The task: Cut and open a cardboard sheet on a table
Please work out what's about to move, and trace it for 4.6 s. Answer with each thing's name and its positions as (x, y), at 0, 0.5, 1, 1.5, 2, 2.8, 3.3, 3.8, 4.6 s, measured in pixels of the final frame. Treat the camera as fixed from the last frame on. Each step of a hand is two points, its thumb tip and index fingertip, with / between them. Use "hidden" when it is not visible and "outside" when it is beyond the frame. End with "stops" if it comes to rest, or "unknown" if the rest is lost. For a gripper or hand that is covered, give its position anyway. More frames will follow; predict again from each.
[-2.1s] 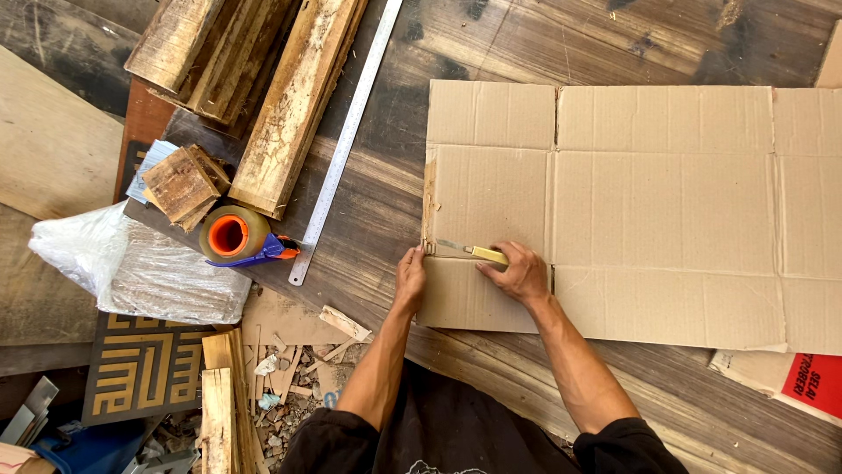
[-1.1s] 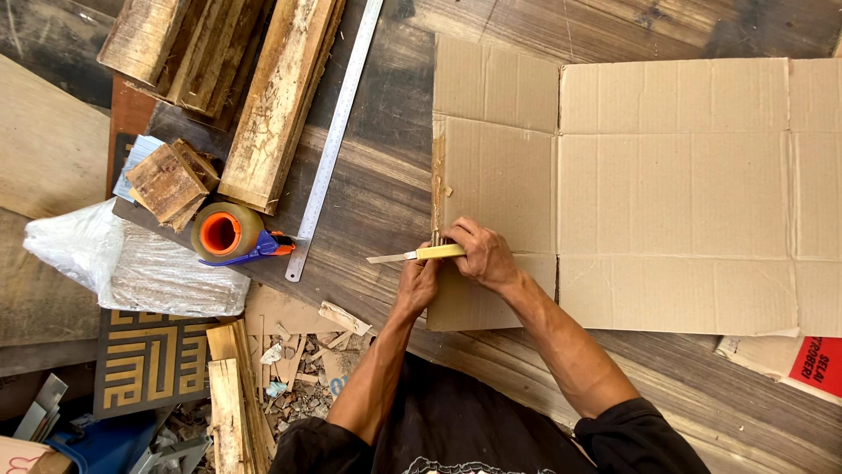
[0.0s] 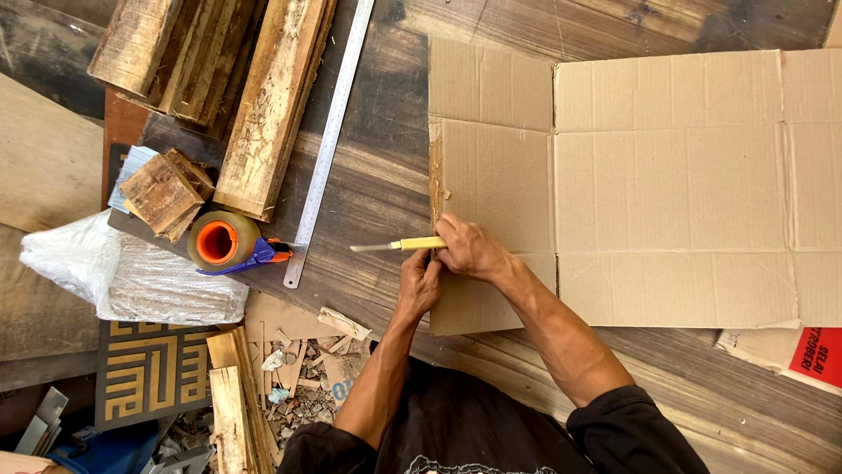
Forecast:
yellow utility knife: (416, 244) (429, 240) (450, 245) (476, 252) (461, 256) (469, 257) (463, 236) (469, 257) (462, 252)
left hand: (441, 260)/(447, 259) (443, 257)/(449, 257) (429, 250)/(440, 265) (437, 240)/(434, 252) (430, 261)/(430, 248) stops
right hand: (436, 244)/(444, 239) (441, 251)/(446, 240) (452, 255)/(460, 254) (478, 264)/(475, 257) (474, 269)/(472, 253) (480, 271)/(478, 253) (470, 250)/(472, 233) (480, 271)/(480, 254) (471, 268)/(472, 251)

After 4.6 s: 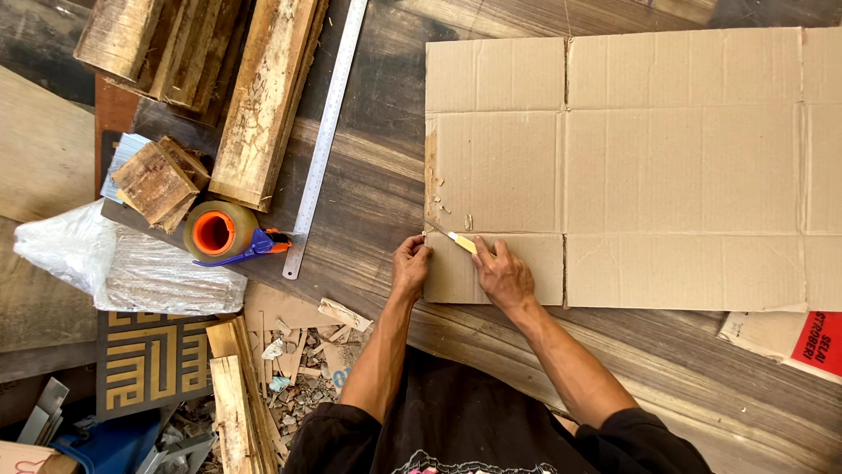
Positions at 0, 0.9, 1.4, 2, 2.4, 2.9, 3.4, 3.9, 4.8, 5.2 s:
flattened cardboard sheet: (670, 170) (671, 174) (670, 179) (663, 197) (659, 195) (658, 195) (657, 196) (656, 197) (654, 188) (653, 186)
yellow utility knife: (464, 244) (499, 244) (467, 283) (461, 277) (478, 261) (459, 251) (481, 248) (486, 250) (472, 268) (503, 277)
left hand: (429, 252)/(430, 238) (445, 218)/(440, 221) (418, 217)/(428, 221) (413, 216)/(426, 224) (438, 241)/(429, 229) (409, 226)/(424, 229) (434, 237)/(430, 232) (420, 264)/(416, 228) (429, 233)/(428, 227) (433, 238)/(439, 235)
right hand: (474, 260)/(475, 243) (506, 244)/(511, 270) (470, 290)/(466, 269) (470, 286)/(462, 270) (480, 274)/(476, 258) (473, 259)/(463, 246) (490, 262)/(484, 248) (495, 262)/(489, 247) (479, 278)/(470, 262) (446, 253)/(462, 255)

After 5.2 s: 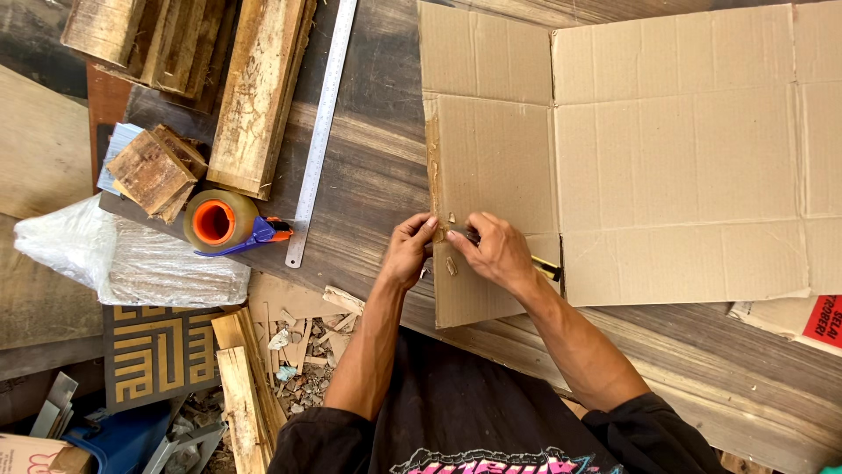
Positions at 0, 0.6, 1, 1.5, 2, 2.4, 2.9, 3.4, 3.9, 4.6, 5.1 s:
flattened cardboard sheet: (667, 159) (659, 159) (661, 160) (662, 165) (660, 163) (658, 161) (645, 165) (644, 173) (621, 185) (611, 180) (612, 182)
yellow utility knife: (513, 255) (526, 249) (529, 250) (490, 270) (488, 271) (453, 282) stops
small torn tape scrap: hidden hidden hidden hidden (407, 231) (376, 241) hidden hidden hidden hidden hidden
left hand: (439, 220)/(444, 217) (454, 253)/(438, 226) (438, 230)/(424, 233) (428, 239)/(421, 242) (408, 230)/(407, 237) (370, 243)/(375, 245) (356, 323)/(342, 324) (387, 266)/(379, 259) (392, 262)/(388, 240) (373, 240)/(369, 235) (381, 264)/(378, 262)
right hand: (453, 234)/(468, 236) (441, 228)/(470, 244) (452, 221)/(474, 236) (467, 247)/(482, 222) (453, 253)/(476, 217) (458, 257)/(476, 218) (388, 289)/(402, 241) (396, 272)/(398, 239) (400, 265)/(401, 232) (389, 266)/(393, 252) (394, 260)/(399, 253)

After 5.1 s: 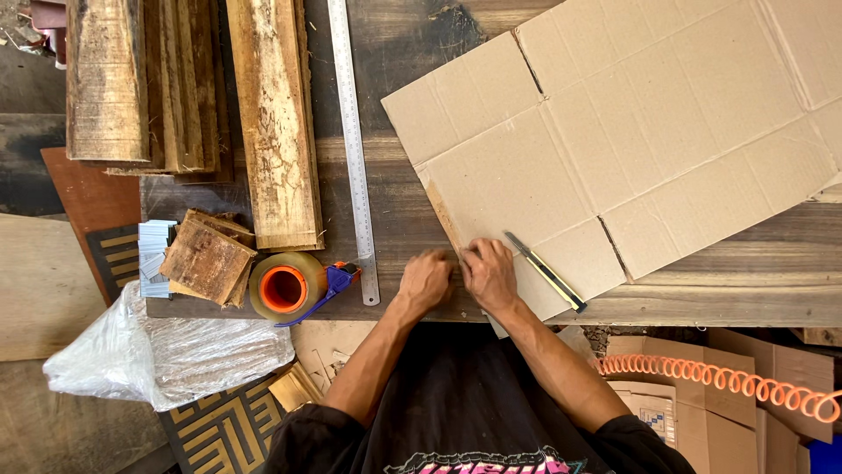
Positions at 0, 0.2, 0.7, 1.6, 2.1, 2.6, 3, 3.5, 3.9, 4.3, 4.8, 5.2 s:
flattened cardboard sheet: (667, 113) (667, 113) (672, 114) (668, 117) (670, 115) (657, 106) (664, 97) (662, 92) (663, 94) (667, 97) (663, 87) (663, 84)
yellow utility knife: (546, 273) (546, 273) (546, 273) (546, 273) (510, 216) (525, 140) (534, 150) (526, 139) (510, 143) (505, 144) (510, 143) (502, 148)
brown strip of old tape: (443, 217) (443, 217) (443, 217) (443, 217) (443, 217) (443, 217) (443, 217) (443, 217) (443, 217) (460, 202) (448, 181) (447, 187)
left hand: (450, 272)/(446, 271) (447, 286)/(442, 278) (449, 262)/(450, 244) (450, 211)/(425, 194) (427, 183)/(436, 189) (451, 174)/(457, 187) (466, 170)/(467, 185) (464, 172)/(468, 184) (449, 178)/(462, 177) (443, 180)/(452, 181) (429, 157)/(434, 167) (432, 160)/(441, 174)
right hand: (462, 263)/(463, 256) (459, 262)/(462, 257) (459, 257)/(464, 255) (486, 259)/(492, 246) (498, 214)/(497, 209) (469, 158)/(460, 158) (478, 178)/(475, 159) (478, 178)/(467, 173) (462, 186)/(463, 182) (449, 184)/(455, 184) (452, 182)/(450, 172) (451, 188)/(451, 190)

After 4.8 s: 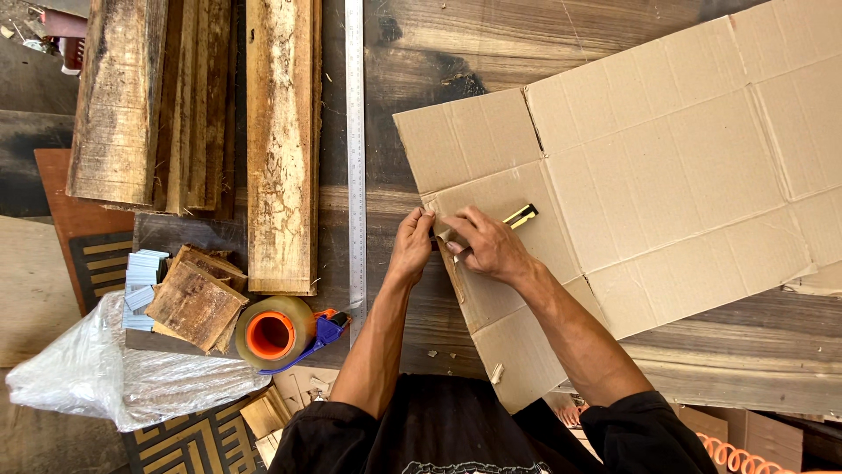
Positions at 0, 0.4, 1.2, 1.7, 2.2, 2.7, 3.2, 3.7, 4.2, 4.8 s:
yellow utility knife: (512, 221) (504, 223) (490, 324) (515, 308) (508, 274) (504, 276) (507, 278) (517, 275) (512, 277) (507, 278)
brown strip of old tape: (450, 263) (447, 266) (410, 351) hidden hidden hidden hidden hidden hidden hidden
pale translucent tape strip: hidden hidden hidden hidden hidden hidden hidden (439, 264) (440, 242) (482, 227)
left hand: (430, 211)/(433, 223) (433, 217)/(440, 230) (429, 235)/(429, 248) (430, 241)/(431, 250) (432, 240)/(431, 253) (433, 239)/(430, 253) (432, 241)/(430, 253) (431, 241)/(431, 252) (435, 254)/(436, 254) (431, 253)/(431, 259)
right hand: (451, 242)/(449, 232) (449, 248)/(449, 248) (417, 336)/(413, 334) (438, 311)/(430, 294) (446, 284)/(442, 279) (442, 285)/(445, 286) (444, 273)/(448, 269) (444, 268)/(446, 261) (451, 234)/(451, 238) (499, 215)/(499, 213)

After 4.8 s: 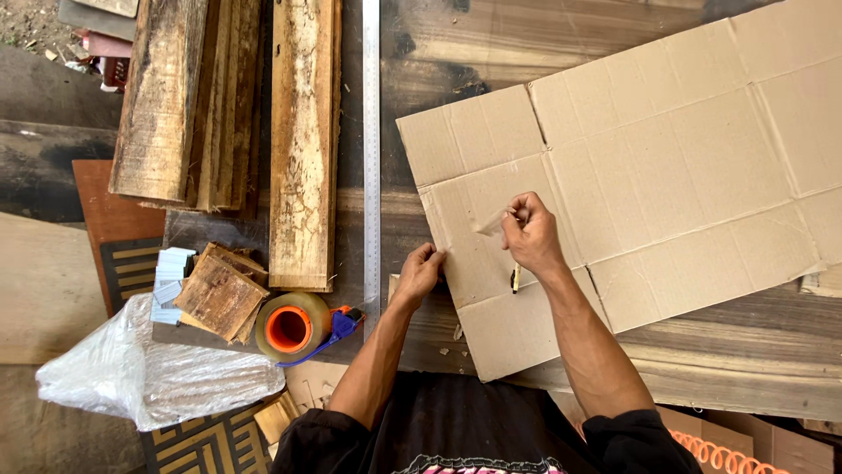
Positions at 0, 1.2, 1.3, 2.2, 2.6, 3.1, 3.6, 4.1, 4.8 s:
yellow utility knife: (516, 273) (552, 357) (550, 352) (598, 350) (593, 353) (562, 319) (556, 325) (549, 332) (553, 314)
pale translucent tape strip: (492, 225) (499, 321) (499, 311) hidden hidden hidden hidden hidden hidden
left hand: (442, 254)/(443, 260) (459, 345)/(436, 315) (462, 355)/(439, 327) (481, 383)/(465, 373) (478, 314)/(450, 298) (468, 298)/(466, 294) (468, 308)/(468, 296) (461, 300)/(469, 299) (477, 323)/(476, 301)
right hand: (508, 214)/(509, 212) (499, 321)/(487, 305) (498, 314)/(490, 297) (532, 309)/(528, 294) (521, 311)/(519, 294) (479, 300)/(480, 286) (483, 302)/(484, 294) (473, 309)/(469, 300) (477, 310)/(482, 307)

